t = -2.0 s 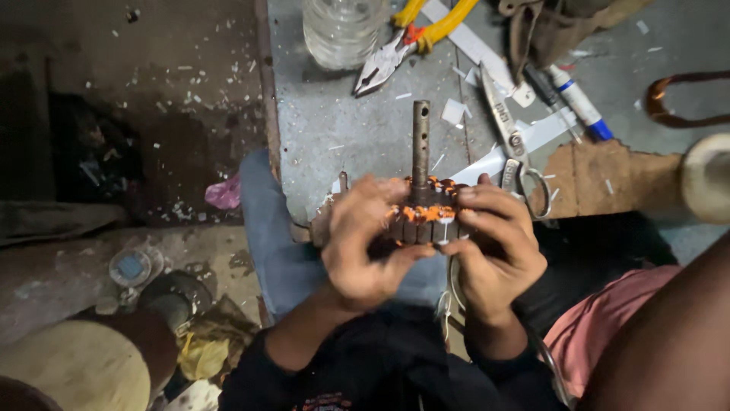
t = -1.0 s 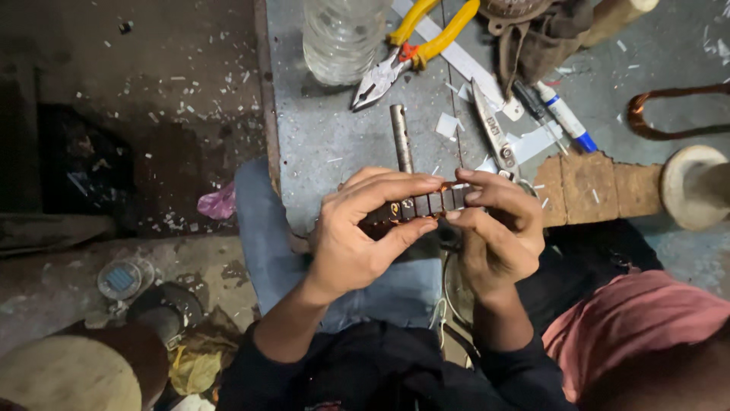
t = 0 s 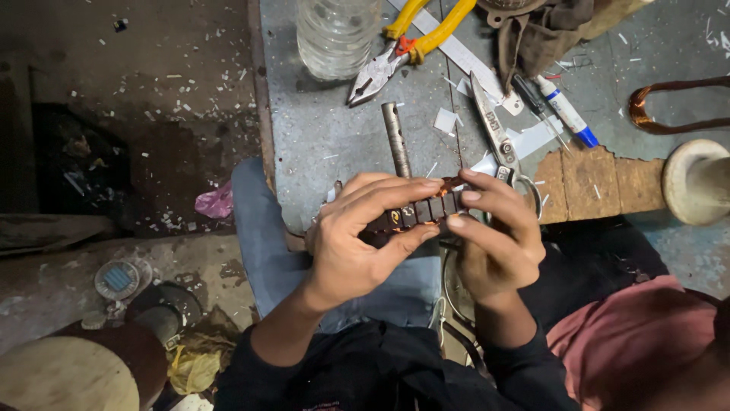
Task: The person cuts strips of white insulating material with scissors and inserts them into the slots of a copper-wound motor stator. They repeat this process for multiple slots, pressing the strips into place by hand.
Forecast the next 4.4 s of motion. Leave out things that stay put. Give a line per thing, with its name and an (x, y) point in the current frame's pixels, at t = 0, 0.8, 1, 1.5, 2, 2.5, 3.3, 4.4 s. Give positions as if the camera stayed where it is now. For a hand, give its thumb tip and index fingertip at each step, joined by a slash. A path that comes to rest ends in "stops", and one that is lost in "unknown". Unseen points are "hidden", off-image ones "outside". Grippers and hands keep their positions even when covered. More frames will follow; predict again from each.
copper-wound stator with shaft: (415, 212) (417, 212) (417, 212) (416, 212) (413, 205) (413, 213) (388, 166) (388, 166)
metal scissors: (505, 148) (505, 148) (505, 148) (505, 148) (505, 148) (505, 148) (525, 158) (555, 194)
long white insulating strip: (528, 142) (528, 142) (528, 142) (528, 142) (528, 142) (528, 142) (528, 142) (484, 202)
left hand: (432, 229)/(430, 188) (432, 231)/(429, 188) (431, 230)/(427, 187) (429, 229)/(426, 186) (428, 221)/(422, 178) (429, 225)/(422, 190) (393, 158)/(371, 94) (404, 260)/(418, 248)
right hand: (456, 218)/(455, 214) (443, 217)/(448, 219) (445, 215)/(452, 217) (448, 218)/(450, 218) (445, 216)/(449, 216) (451, 223)/(451, 218) (520, 226)/(528, 186) (550, 244)/(581, 202)

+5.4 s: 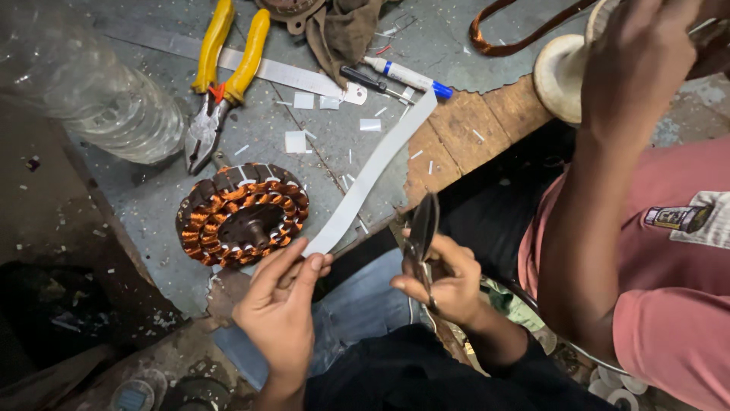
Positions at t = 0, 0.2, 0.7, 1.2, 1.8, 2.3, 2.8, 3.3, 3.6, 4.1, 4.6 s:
metal scissors: (417, 251) (409, 259) (365, 280) (357, 279) (367, 281) (364, 285) (370, 263) (403, 145) (375, 140) stops
long white insulating strip: (371, 174) (363, 163) (342, 194) (334, 198) (308, 203) (302, 206) (368, 166) (397, 114) (390, 115) stops
small white insulation piece: hidden hidden hidden hidden hidden hidden (292, 279) (399, 294) hidden hidden hidden
left hand: (313, 258)/(301, 238) (312, 254)/(301, 228) (308, 264)/(293, 233) (297, 269)/(285, 243) (286, 281)/(278, 254) (288, 286)/(272, 254) (295, 289)/(276, 261) (401, 298)/(403, 283) (391, 266)/(393, 256) (410, 246)/(409, 238) (419, 225)/(412, 214)
right hand: (395, 284)/(409, 231) (393, 308)/(397, 251) (376, 342)/(363, 258) (352, 328)/(356, 267) (365, 323)/(368, 259) (354, 333)/(360, 265) (356, 304)/(365, 229) (390, 187)/(412, 124) (393, 281)/(372, 258) (315, 360)/(304, 358) (313, 362)/(306, 350)

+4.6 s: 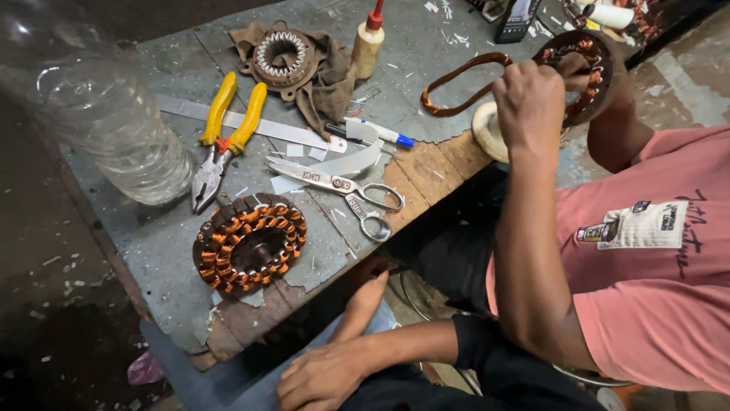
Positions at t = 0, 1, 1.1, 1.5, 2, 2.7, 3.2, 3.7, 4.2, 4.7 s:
copper-wound stator with shaft: (250, 243) (250, 243) (250, 243) (250, 243) (250, 243) (250, 243) (270, 227) (284, 259) (294, 274) (296, 279)
small white insulation piece: hidden hidden hidden hidden hidden (341, 342) (385, 255) (356, 264) (316, 273) (320, 272)
left hand: (388, 270)/(381, 261) (390, 274)/(385, 267) (390, 274)/(384, 266) (391, 279)/(390, 271) (358, 322)/(367, 308) (336, 350)/(334, 321) (260, 256)/(171, 217) (275, 294)/(239, 250) (296, 303)/(256, 262) (303, 288)/(269, 257)
right hand: outside/(292, 409) outside/(306, 407) outside/(301, 407) outside/(296, 406) (343, 357)/(341, 350) (358, 346)/(352, 337) (389, 255)/(390, 245) (360, 260)/(370, 255) (316, 276)/(319, 278) (321, 270)/(328, 269)

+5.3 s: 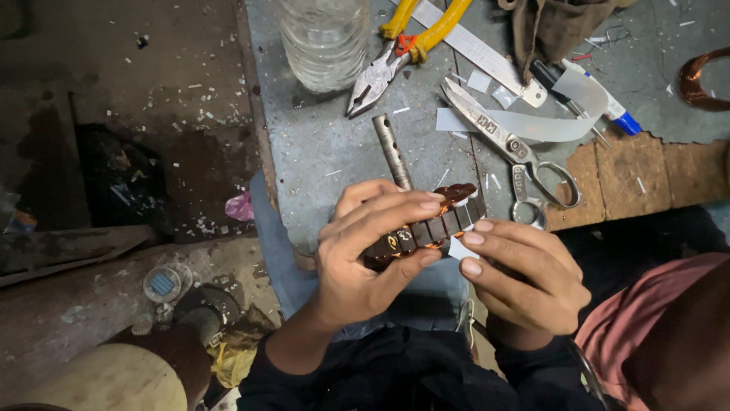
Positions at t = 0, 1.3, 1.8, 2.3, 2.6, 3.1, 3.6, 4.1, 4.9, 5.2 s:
copper-wound stator with shaft: (422, 228) (413, 224) (411, 220) (429, 225) (428, 229) (420, 240) (422, 239) (422, 240) (408, 235) (410, 230)
small white insulation piece: (461, 248) (458, 242) (475, 244) (468, 247) (463, 251) (448, 269) (448, 278) (447, 279) (437, 272) (439, 265)
left hand: (440, 253)/(428, 205) (439, 244)/(433, 206) (433, 245)/(433, 201) (445, 253)/(444, 209) (449, 259)/(439, 215) (449, 285)/(433, 229) (451, 287)/(432, 245) (449, 292)/(429, 246) (449, 277)/(425, 233) (451, 270)/(428, 227)
right hand: (457, 253)/(472, 253) (474, 285)/(460, 251) (469, 267)/(476, 249) (475, 266)/(464, 248) (468, 271)/(461, 251) (446, 268)/(478, 227) (451, 271)/(460, 233) (440, 275)/(457, 237) (609, 135)/(621, 124) (601, 124)/(611, 115)

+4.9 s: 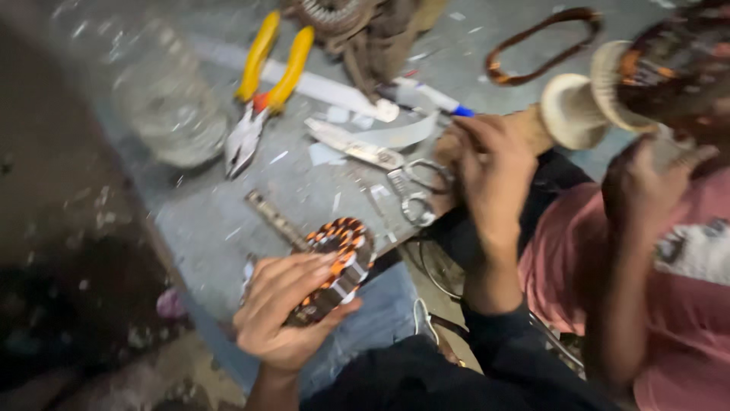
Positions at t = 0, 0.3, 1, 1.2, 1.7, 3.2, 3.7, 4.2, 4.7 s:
black-handled screwdriver: (399, 100) (399, 100) (492, 155) (489, 272) (469, 304) (420, 90) stops
left hand: (362, 296)/(323, 267) (363, 289)/(325, 260) (365, 288)/(327, 265) (367, 298)/(329, 277) (369, 303)/(333, 280) (364, 304)/(317, 274) (366, 307)/(326, 274) (365, 313)/(323, 275) (364, 300)/(315, 261)
right hand: (451, 130)/(455, 118) (446, 122)/(450, 113) (490, 147)/(500, 143) (452, 255)/(470, 247) (422, 292)/(462, 281) (370, 300)/(361, 246) (362, 295)/(364, 252) (353, 283)/(364, 255) (350, 286)/(341, 247)

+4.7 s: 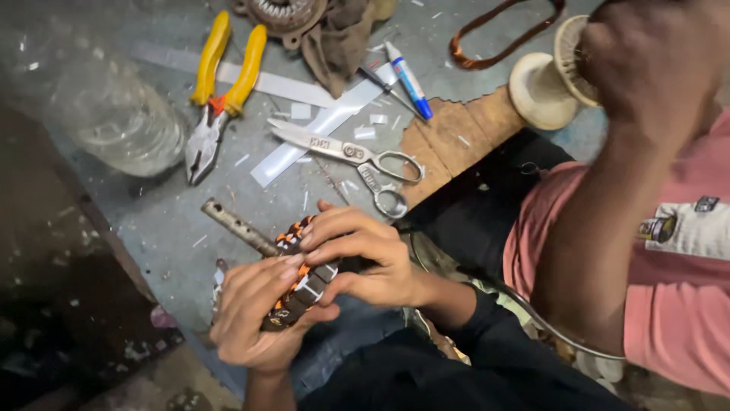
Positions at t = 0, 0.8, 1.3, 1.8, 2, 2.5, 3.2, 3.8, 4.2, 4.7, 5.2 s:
copper-wound stator with shaft: (299, 274) (295, 231) (299, 254) (262, 223) (251, 220) (251, 230) (260, 225) stops
metal scissors: (355, 152) (355, 152) (355, 152) (355, 152) (358, 151) (366, 161) (333, 154) (395, 212) (405, 220) (440, 241) (404, 274)
long white insulating strip: (323, 123) (323, 123) (323, 123) (323, 123) (323, 123) (323, 123) (323, 123) (373, 163) (375, 171) (369, 167) (380, 171)
left hand: (346, 307)/(293, 271) (304, 266)/(250, 229) (302, 283)/(278, 254) (273, 238)/(254, 203) (239, 210)/(215, 179) (238, 224)/(199, 185) (347, 315)/(347, 312) (366, 274)/(370, 244) (367, 273)/(371, 253) (363, 250)/(357, 238) (346, 262)/(336, 240)
right hand: (331, 293)/(320, 254) (318, 237)/(336, 209) (315, 251)/(318, 258) (332, 220)/(305, 211) (397, 207)/(368, 174) (404, 198)/(387, 142) (363, 195)/(347, 140) (392, 238)/(398, 199) (393, 241)/(403, 205) (421, 291)/(436, 214) (410, 336)/(392, 263)

